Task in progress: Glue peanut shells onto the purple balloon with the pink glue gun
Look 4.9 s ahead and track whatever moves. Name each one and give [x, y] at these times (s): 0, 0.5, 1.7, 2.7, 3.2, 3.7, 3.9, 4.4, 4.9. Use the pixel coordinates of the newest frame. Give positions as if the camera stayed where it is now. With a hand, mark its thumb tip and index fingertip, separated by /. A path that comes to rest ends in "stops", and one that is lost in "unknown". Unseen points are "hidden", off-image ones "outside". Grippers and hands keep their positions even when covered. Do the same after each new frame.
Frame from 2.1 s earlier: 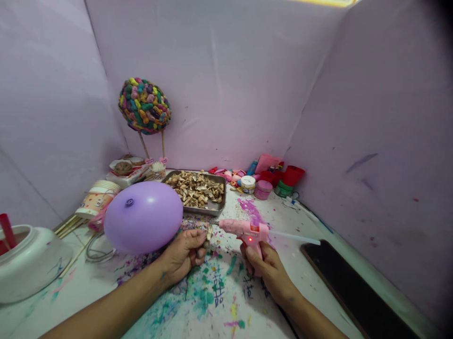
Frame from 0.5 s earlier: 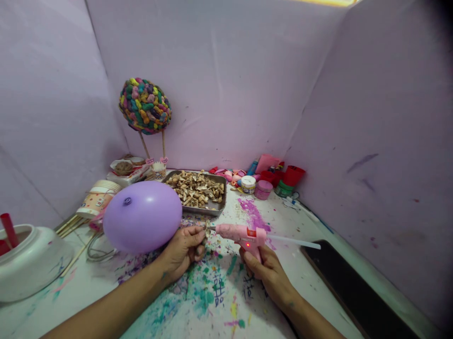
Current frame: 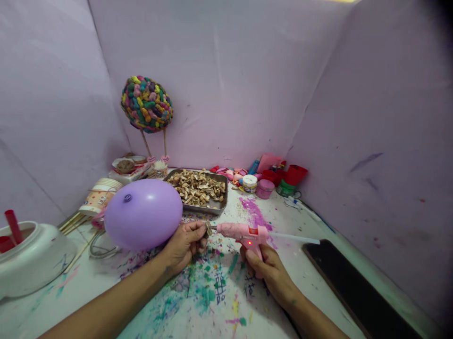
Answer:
pink glue gun: [247, 234] [246, 234] [245, 235] [246, 234] [247, 235] [248, 234] [253, 219] [243, 197] [241, 196]
pale peanut shell: [209, 228] [210, 229] [207, 224] [205, 223] [205, 224] [208, 225] [209, 228] [211, 232] [104, 156]
left hand: [210, 228]/[205, 233] [211, 230]/[209, 231] [208, 226]/[205, 226] [206, 224]/[202, 224] [206, 225]/[203, 225] [209, 227]/[206, 228] [210, 228]/[208, 229] [210, 232]/[211, 237] [106, 155]/[108, 156]
right hand: [245, 250]/[246, 262] [245, 250]/[244, 260] [244, 251]/[245, 260] [245, 251]/[244, 258] [246, 251]/[249, 263] [246, 249]/[247, 259] [250, 225]/[245, 232] [243, 195]/[242, 196] [198, 199]/[194, 213]

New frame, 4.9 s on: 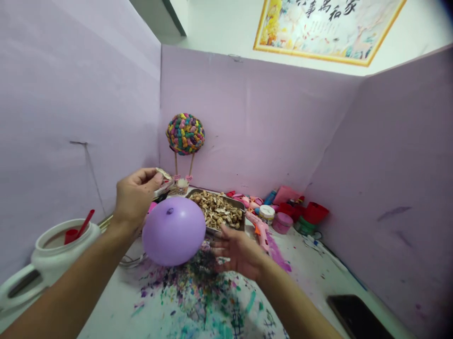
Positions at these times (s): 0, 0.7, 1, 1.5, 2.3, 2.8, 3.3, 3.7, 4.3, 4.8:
purple balloon: [174, 231] [190, 252] [217, 266] [233, 274] [237, 279] [244, 286] [241, 288] [246, 273] [239, 275] [230, 290]
pale peanut shell: [163, 175] [174, 186] [192, 204] [201, 227] [202, 226] [203, 225] [206, 233] [196, 227] [191, 228] [185, 237]
left hand: [166, 175]/[165, 175] [171, 186]/[173, 182] [189, 203]/[188, 202] [202, 226]/[201, 229] [204, 224]/[200, 228] [202, 224]/[200, 227] [206, 230]/[205, 236] [196, 226]/[196, 230] [195, 230]/[188, 232] [188, 243]/[186, 235]
right hand: [224, 222]/[217, 235] [233, 228]/[221, 240] [259, 244]/[250, 237] [264, 270]/[262, 239] [264, 284]/[268, 249] [267, 297]/[267, 250] [253, 300]/[262, 252] [245, 327]/[274, 269] [235, 331]/[261, 282] outside/[255, 271]

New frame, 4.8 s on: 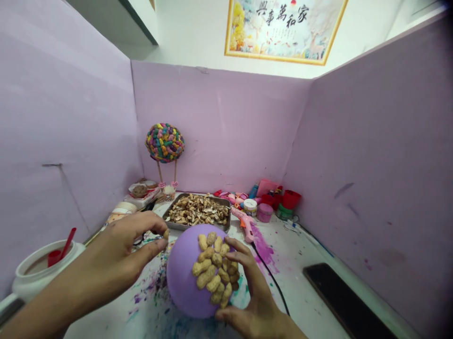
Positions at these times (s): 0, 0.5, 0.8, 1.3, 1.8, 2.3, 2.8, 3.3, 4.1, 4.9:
purple balloon: [202, 271] [208, 269] [206, 274] [208, 274] stops
pale peanut shell: [166, 236] [183, 256] [180, 249] [192, 263] [196, 261] [200, 259] [204, 257] hidden hidden [205, 259]
left hand: [167, 241]/[167, 235] [179, 262]/[185, 252] [177, 254]/[183, 250] [186, 266]/[191, 269] [183, 266]/[196, 266] [203, 267]/[212, 265] [196, 253]/[209, 250] [204, 257]/[221, 256] [201, 259]/[222, 264] [196, 255]/[211, 261]
right hand: [219, 319]/[229, 255] [220, 298]/[233, 246] [235, 289]/[228, 248] [233, 285]/[230, 241] unknown

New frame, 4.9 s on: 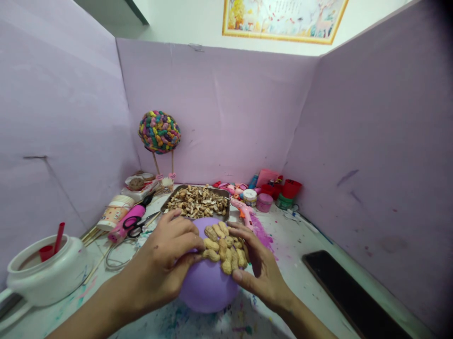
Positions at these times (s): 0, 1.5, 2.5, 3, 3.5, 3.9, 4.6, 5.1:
purple balloon: [209, 266] [209, 264] [210, 264] [158, 253] [152, 243] [149, 231] stops
left hand: [192, 248]/[208, 254] [209, 252]/[204, 249] [207, 244]/[203, 224] unknown
right hand: [234, 275]/[231, 233] [232, 272]/[232, 233] [234, 273]/[234, 234] [187, 242]/[192, 216] [186, 214]/[182, 207] [204, 193]/[199, 195] [215, 211]/[212, 208] [211, 208]/[210, 208]

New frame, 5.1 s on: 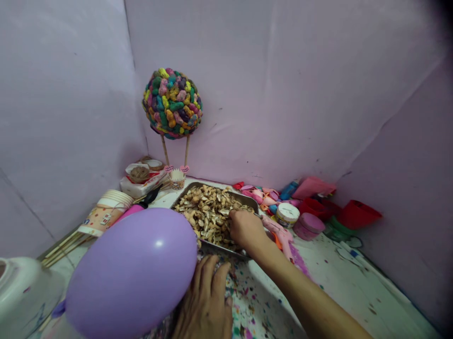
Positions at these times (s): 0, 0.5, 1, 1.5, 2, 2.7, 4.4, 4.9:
brownish peanut shell: hidden hidden hidden hidden hidden [256, 301] [263, 332] [264, 333]
left hand: [218, 296]/[227, 266] [217, 296]/[224, 264] [217, 297]/[223, 262] [218, 297]/[223, 262] [218, 296]/[224, 262] [249, 298]/[252, 310] [264, 331]/outside [264, 332]/outside
right hand: [232, 223]/[230, 222] [225, 239]/[214, 234] [254, 239]/[242, 241] [216, 227]/[216, 222] [218, 225]/[216, 217] [260, 321]/[257, 290] [282, 249]/[279, 242] [276, 249]/[269, 247]

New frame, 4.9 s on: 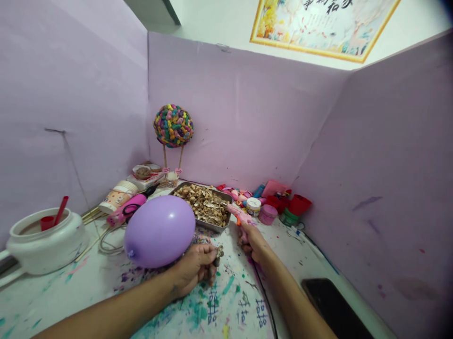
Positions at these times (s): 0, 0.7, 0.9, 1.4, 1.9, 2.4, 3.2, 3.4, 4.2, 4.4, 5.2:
pink glue gun: [242, 218] [252, 226] [254, 229] [260, 236] [247, 242] [252, 243] [250, 254] stops
brownish peanut shell: [219, 252] [217, 233] [219, 232] [222, 244] [229, 267] [217, 248] [214, 245] stops
left hand: [219, 250]/[217, 262] [221, 231]/[218, 235] [222, 229]/[219, 233] [221, 245]/[220, 251] [230, 270]/[230, 277] [215, 253]/[213, 254] [211, 247]/[216, 248] [211, 247]/[214, 248] stops

